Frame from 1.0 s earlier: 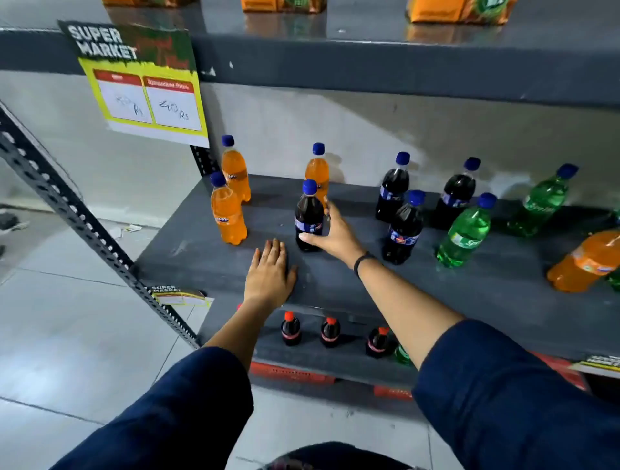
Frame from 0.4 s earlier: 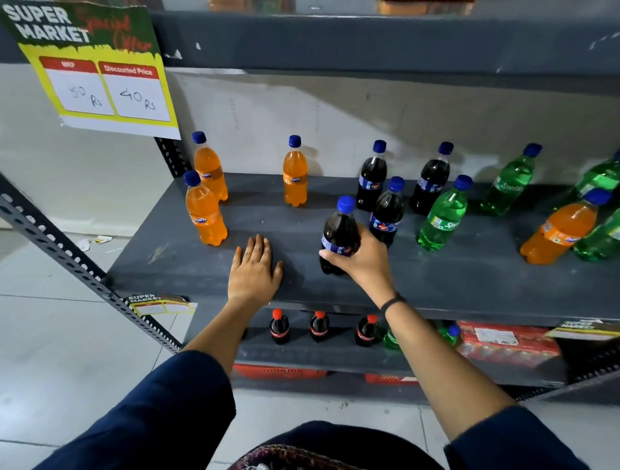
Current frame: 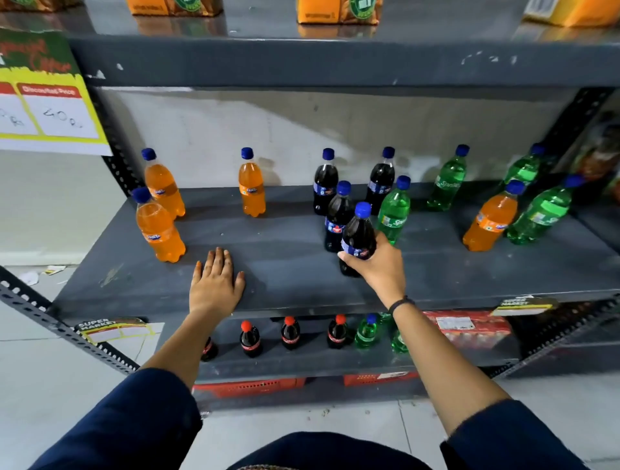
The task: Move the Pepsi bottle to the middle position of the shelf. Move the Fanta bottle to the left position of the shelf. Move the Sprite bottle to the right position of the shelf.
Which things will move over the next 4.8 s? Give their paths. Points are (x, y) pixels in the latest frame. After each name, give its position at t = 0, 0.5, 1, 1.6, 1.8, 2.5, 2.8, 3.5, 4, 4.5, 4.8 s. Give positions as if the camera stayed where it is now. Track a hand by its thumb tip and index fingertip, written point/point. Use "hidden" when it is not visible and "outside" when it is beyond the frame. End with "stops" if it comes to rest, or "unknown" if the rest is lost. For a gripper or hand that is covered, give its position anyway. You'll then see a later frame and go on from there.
orange Fanta bottle: (492, 219) (492, 219) (492, 215) (438, 254) (367, 280) (253, 219) (253, 227) stops
green Sprite bottle: (393, 212) (393, 212) (393, 212) (393, 212) (393, 212) (393, 212) (393, 212) (393, 212) (417, 218) (470, 215) (472, 214)
left hand: (238, 271)/(222, 250) (242, 267)/(222, 250) (242, 268)/(223, 251) (241, 268)/(223, 250) (241, 267)/(223, 249) (235, 267)/(222, 249) (234, 267)/(222, 249) (315, 263)/(301, 244) stops
right hand: (340, 252)/(361, 236) (406, 242)/(417, 237) (461, 224)/(500, 227) (408, 268)/(432, 272) (337, 295)/(363, 286) (235, 239)/(265, 226) (250, 252)/(280, 227) (389, 238)/(412, 218) (402, 237)/(417, 221) (452, 234)/(469, 219) (454, 240)/(476, 241)

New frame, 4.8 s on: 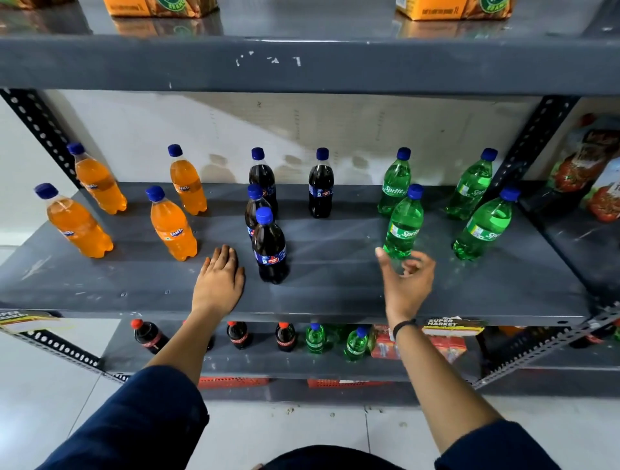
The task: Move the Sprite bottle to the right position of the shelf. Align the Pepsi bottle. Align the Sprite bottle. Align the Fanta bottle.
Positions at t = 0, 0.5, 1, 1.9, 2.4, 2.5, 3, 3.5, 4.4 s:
Pepsi bottle with blue cap: (270, 248) (270, 245) (320, 226) (316, 222) stops
green Sprite bottle: (404, 225) (404, 225) (404, 225) (404, 225) (404, 225) (404, 225) (408, 224) (418, 222) (369, 236)
left hand: (239, 266)/(230, 248) (238, 267)/(229, 248) (237, 266)/(229, 247) (274, 252)/(251, 233) (288, 279)/(271, 270) (344, 288)/(331, 271) (413, 252)/(389, 226) (416, 254)/(398, 227) (126, 277)/(109, 275)
right hand: (376, 252)/(406, 253) (258, 274)/(278, 246) (303, 249)/(321, 233) (304, 249)/(321, 235) (345, 258)/(357, 260) (405, 252)/(416, 262) (453, 250)/(487, 242) (463, 248)/(496, 240) (169, 268)/(205, 241)

